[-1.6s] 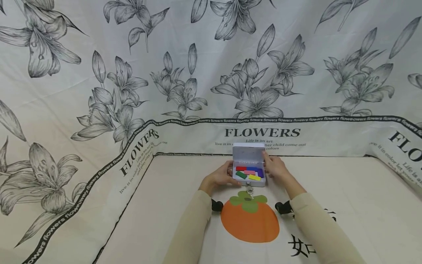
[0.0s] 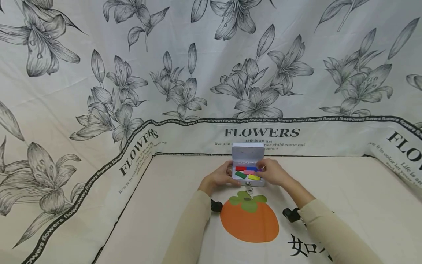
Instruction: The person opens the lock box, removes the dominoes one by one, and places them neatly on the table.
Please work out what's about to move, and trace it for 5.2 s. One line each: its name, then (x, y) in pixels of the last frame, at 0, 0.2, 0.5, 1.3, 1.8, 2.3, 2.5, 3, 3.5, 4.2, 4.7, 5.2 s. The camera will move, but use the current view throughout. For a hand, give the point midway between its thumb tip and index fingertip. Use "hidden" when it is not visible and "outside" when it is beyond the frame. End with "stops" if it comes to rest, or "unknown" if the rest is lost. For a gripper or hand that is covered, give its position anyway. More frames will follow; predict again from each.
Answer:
right hand: (261, 170) (261, 172) (259, 175) (256, 177) (257, 176) (256, 175) (257, 176) (257, 176) (257, 177) (258, 173) (257, 171) (258, 176)

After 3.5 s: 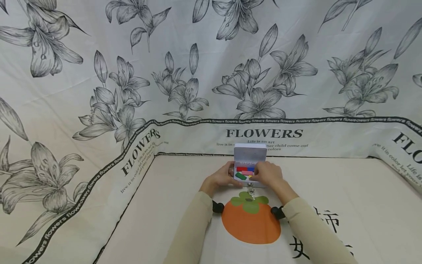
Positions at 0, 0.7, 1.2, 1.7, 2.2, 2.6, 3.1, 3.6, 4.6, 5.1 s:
yellow domino: (249, 177) (251, 177) (250, 176) (251, 176) (248, 175) (246, 175) (246, 174) (247, 171) (260, 168) (268, 169)
right hand: (259, 178) (260, 174) (259, 172) (260, 177) (254, 175) (252, 177) (251, 176) (251, 173) (264, 169) (272, 171)

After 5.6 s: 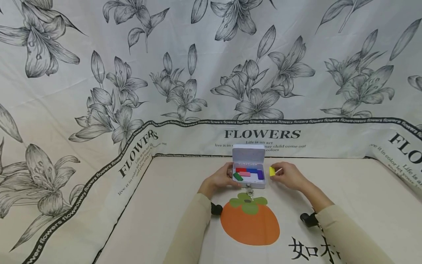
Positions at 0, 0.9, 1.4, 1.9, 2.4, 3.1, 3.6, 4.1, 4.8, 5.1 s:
right hand: (276, 172) (277, 176) (276, 176) (276, 176) (279, 177) (276, 174) (265, 172) (255, 173) (246, 173) (244, 174)

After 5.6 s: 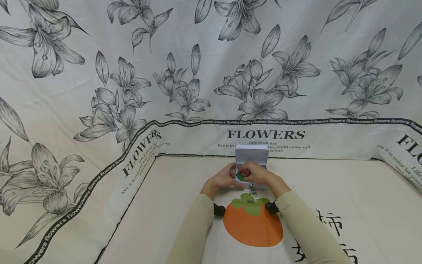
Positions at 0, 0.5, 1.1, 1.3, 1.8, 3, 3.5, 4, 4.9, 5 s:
green domino: (240, 176) (240, 176) (240, 174) (241, 172) (245, 169) (262, 170) (268, 171) (275, 171) (283, 176) (282, 176)
right hand: (247, 176) (247, 176) (246, 173) (246, 173) (250, 170) (267, 171) (273, 173) (279, 173) (287, 178) (287, 178)

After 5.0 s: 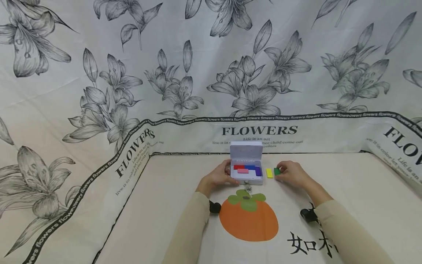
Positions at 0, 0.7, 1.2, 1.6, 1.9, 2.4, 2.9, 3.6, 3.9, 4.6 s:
right hand: (281, 173) (282, 173) (281, 173) (282, 173) (282, 173) (278, 170) (265, 170) (255, 172) (252, 173) (243, 171)

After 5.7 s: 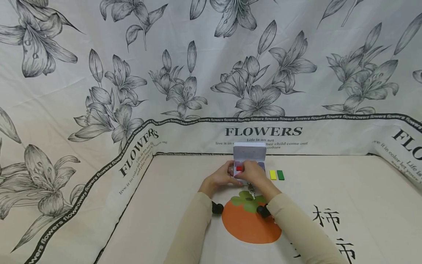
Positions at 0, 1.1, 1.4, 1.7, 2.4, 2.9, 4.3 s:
pink domino: (237, 174) (237, 174) (238, 174) (238, 174) (242, 172) (243, 170) (254, 170)
right hand: (245, 175) (246, 174) (246, 174) (245, 174) (248, 175) (248, 172) (259, 172)

